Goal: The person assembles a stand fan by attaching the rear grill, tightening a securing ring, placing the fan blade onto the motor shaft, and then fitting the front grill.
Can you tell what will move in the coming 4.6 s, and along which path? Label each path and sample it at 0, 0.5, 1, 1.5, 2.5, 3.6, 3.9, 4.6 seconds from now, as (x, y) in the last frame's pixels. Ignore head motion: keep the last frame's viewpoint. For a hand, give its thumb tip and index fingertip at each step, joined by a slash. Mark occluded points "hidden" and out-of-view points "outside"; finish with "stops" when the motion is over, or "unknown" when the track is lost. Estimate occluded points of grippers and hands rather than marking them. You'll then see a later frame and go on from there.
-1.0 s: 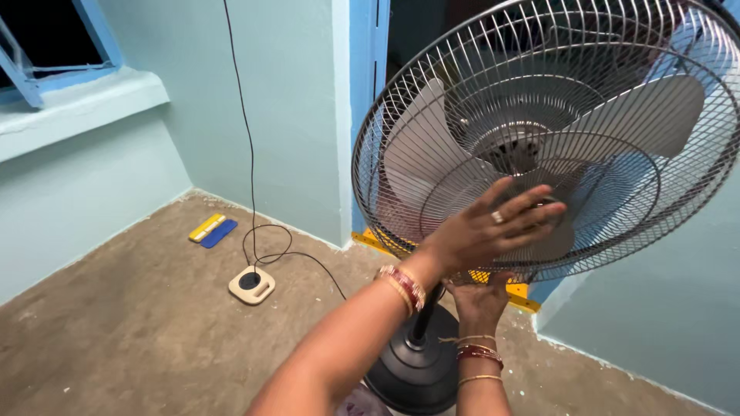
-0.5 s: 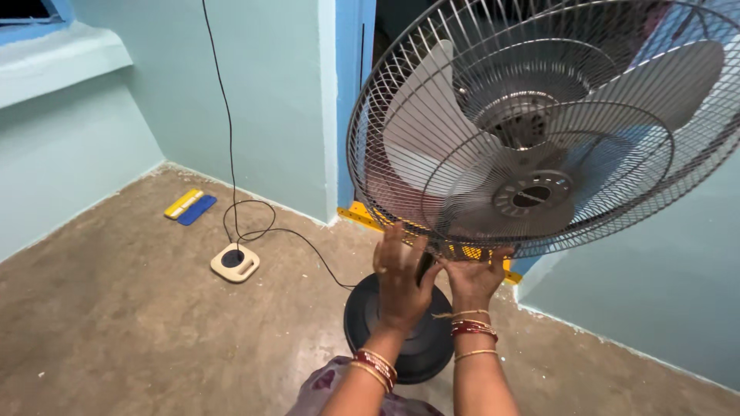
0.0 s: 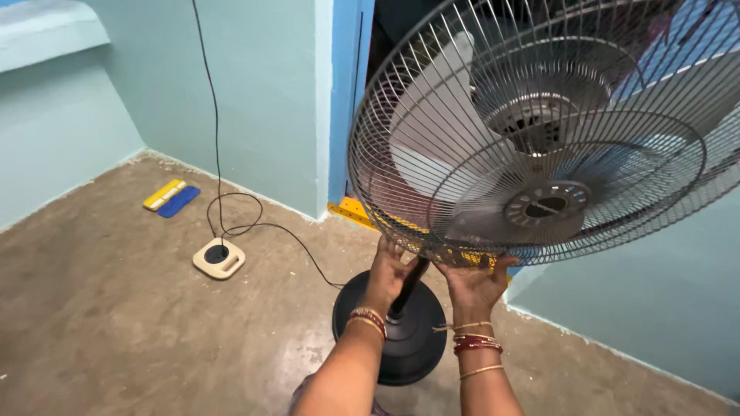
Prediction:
round wire front fan grill: (543, 150) (532, 160) (543, 171) (552, 156) (563, 148) (545, 160) (549, 160) (548, 166)
black plastic grill securing ring: (350, 162) (333, 138) (347, 117) (355, 143) (382, 156) (364, 159) (363, 155) (350, 141)
left hand: (411, 265)/(387, 226) (418, 235)/(424, 232) (412, 252)/(400, 221) (456, 225)/(354, 195) (415, 239)/(399, 229) (438, 246)/(432, 239) (437, 250)/(433, 242) (413, 256)/(427, 240)
right hand: (515, 258)/(479, 227) (510, 256)/(482, 226) (516, 258)/(492, 236) (535, 234)/(586, 223) (553, 220)/(581, 226) (549, 215)/(582, 229) (546, 212)/(579, 219) (527, 216)/(664, 200)

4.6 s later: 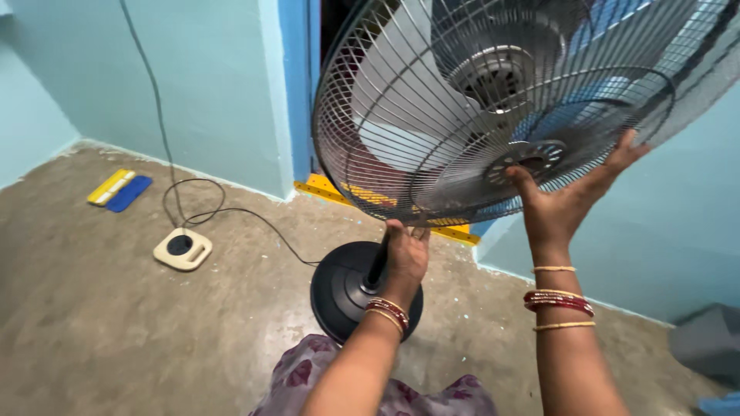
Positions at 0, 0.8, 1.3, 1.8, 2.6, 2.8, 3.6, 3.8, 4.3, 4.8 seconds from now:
round wire front fan grill: (520, 121) (523, 128) (520, 126) (528, 125) (526, 118) (531, 101) (522, 111) (526, 111) (518, 115) (515, 118)
black plastic grill securing ring: (316, 110) (308, 94) (312, 84) (293, 61) (312, 73) (326, 83) (299, 106) (279, 150) (265, 227) (274, 246)
left hand: (392, 225)/(404, 207) (391, 229)/(413, 208) (391, 230)/(409, 211) (390, 228)/(405, 208) (379, 222)/(400, 201) (380, 221)/(396, 200) (378, 224)/(388, 208) (378, 222)/(388, 209) (377, 217)/(383, 209) (373, 218)/(388, 204)
right hand: (504, 173)/(631, 146) (507, 179)/(636, 142) (500, 179)/(630, 144) (502, 189)/(622, 149) (506, 182)/(612, 149) (511, 175)/(612, 146) (497, 177)/(605, 127) (504, 157)/(602, 125) (500, 135)/(600, 127) (528, 144)/(629, 134)

